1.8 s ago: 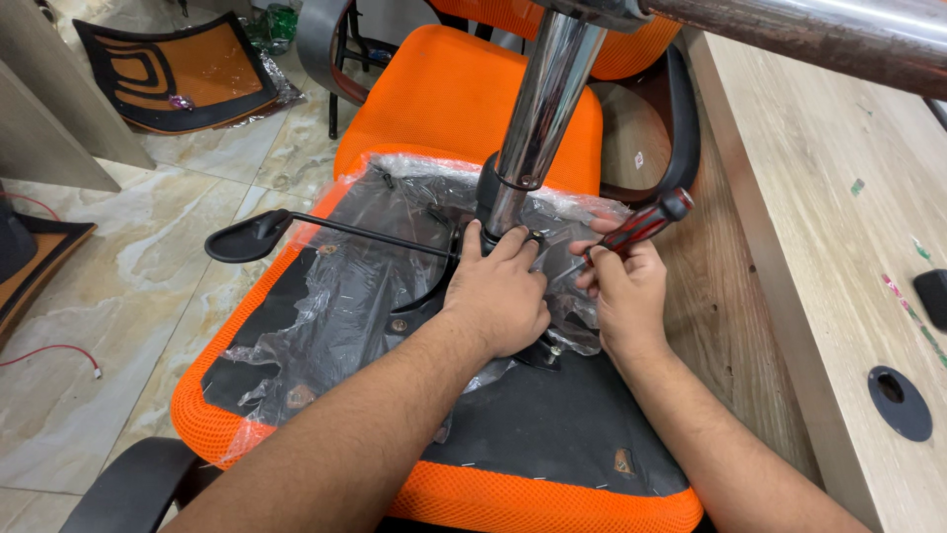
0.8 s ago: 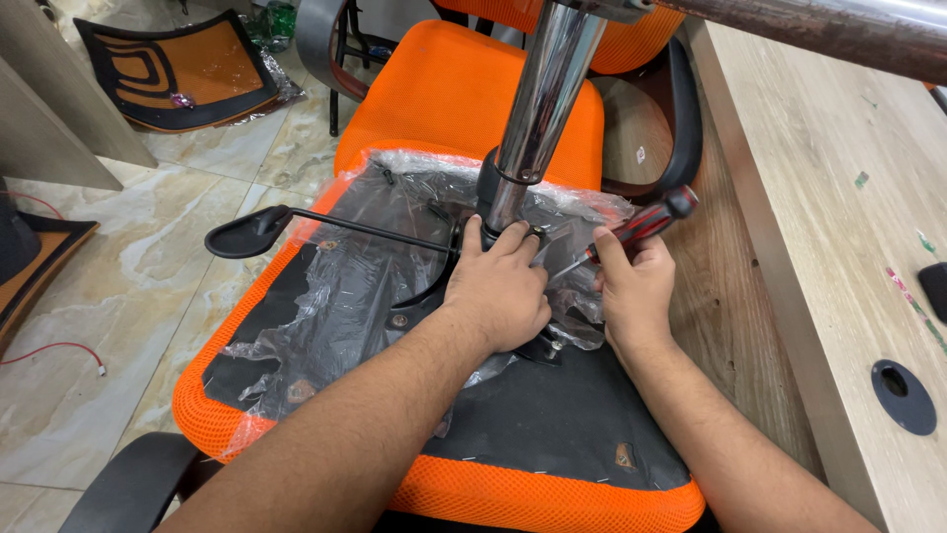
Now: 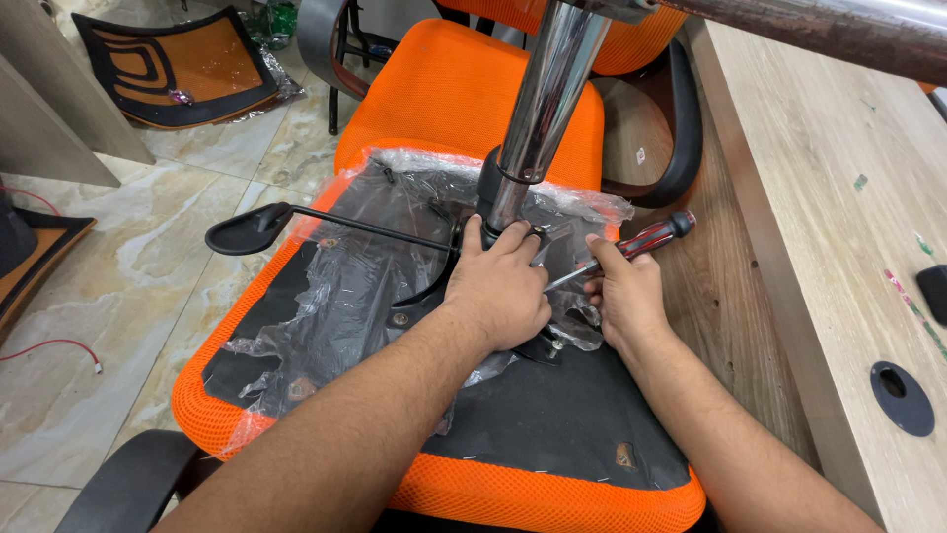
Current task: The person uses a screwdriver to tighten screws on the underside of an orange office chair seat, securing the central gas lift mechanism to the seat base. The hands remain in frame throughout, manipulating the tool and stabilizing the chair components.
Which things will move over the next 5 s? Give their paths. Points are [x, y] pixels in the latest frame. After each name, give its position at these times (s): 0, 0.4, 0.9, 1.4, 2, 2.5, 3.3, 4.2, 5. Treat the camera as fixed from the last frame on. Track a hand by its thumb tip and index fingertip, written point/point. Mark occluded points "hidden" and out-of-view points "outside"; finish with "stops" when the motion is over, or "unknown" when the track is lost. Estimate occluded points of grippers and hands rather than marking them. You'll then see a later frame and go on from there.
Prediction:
red and black screwdriver: [618, 253] [613, 244] [668, 209] [571, 278] [568, 268] [613, 257] [611, 241] [620, 252] [631, 239]
left hand: [541, 301]/[527, 283] [539, 302]/[527, 284] [539, 300]/[528, 283] [540, 301]/[532, 277] [539, 301]/[528, 284] [540, 303]/[527, 285] [546, 298]/[531, 277] [549, 308]/[535, 293] [562, 310]/[551, 262]
right hand: [594, 237]/[598, 251] [604, 240]/[597, 244] [660, 189]/[652, 188] [576, 292]/[595, 288] [566, 272]/[572, 282] [621, 236]/[613, 238] [603, 230]/[608, 239] [615, 227]/[607, 240] [637, 227]/[623, 226]

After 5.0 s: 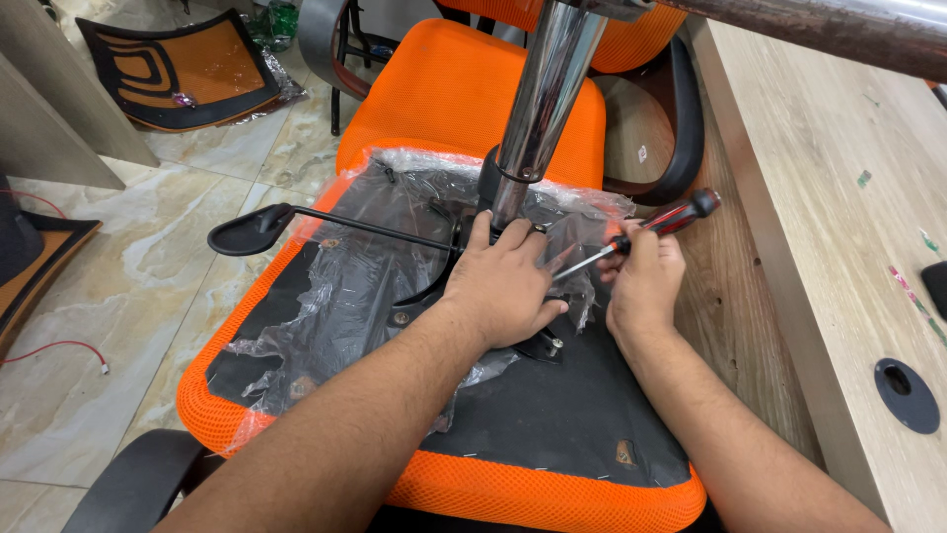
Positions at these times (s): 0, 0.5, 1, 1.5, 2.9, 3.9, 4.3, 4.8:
left hand: [563, 309]/[551, 261] [546, 296]/[531, 276] [549, 289]/[540, 270] [555, 303]/[531, 288] [553, 299]/[537, 269] [551, 301]/[533, 280] [552, 301]/[538, 273] [551, 301]/[529, 283]
right hand: [637, 225]/[624, 224] [618, 227]/[612, 227] [606, 226]/[606, 242] [606, 227]/[605, 236] [603, 232]/[597, 235] [602, 229]/[598, 235] [596, 228]/[594, 240] [594, 226]/[593, 237]

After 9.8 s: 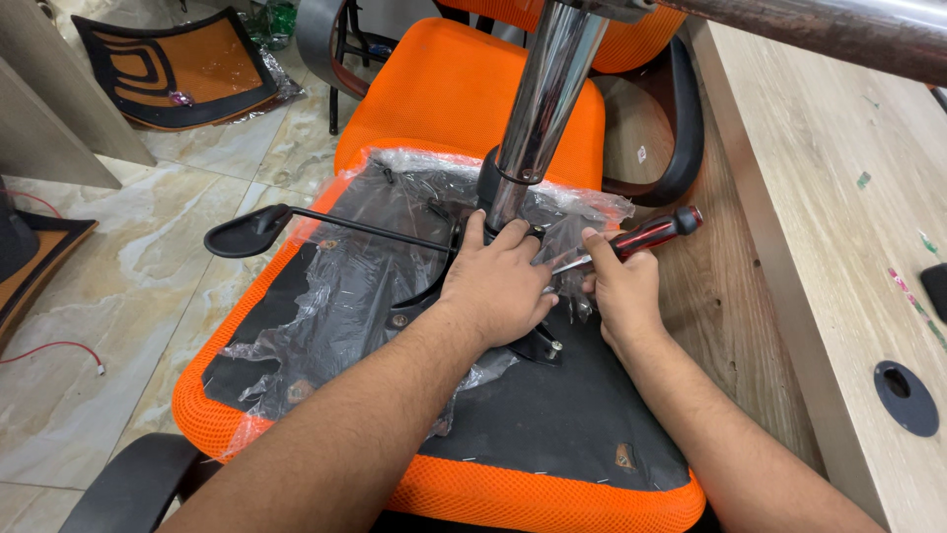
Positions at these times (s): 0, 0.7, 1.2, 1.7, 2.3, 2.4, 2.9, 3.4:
right hand: [589, 232]/[589, 240] [597, 241]/[587, 230] [593, 237]/[590, 231] [592, 237]/[590, 233] [589, 231]/[587, 232] [593, 232]/[589, 228] [595, 231]/[592, 232] [609, 234]/[596, 231]

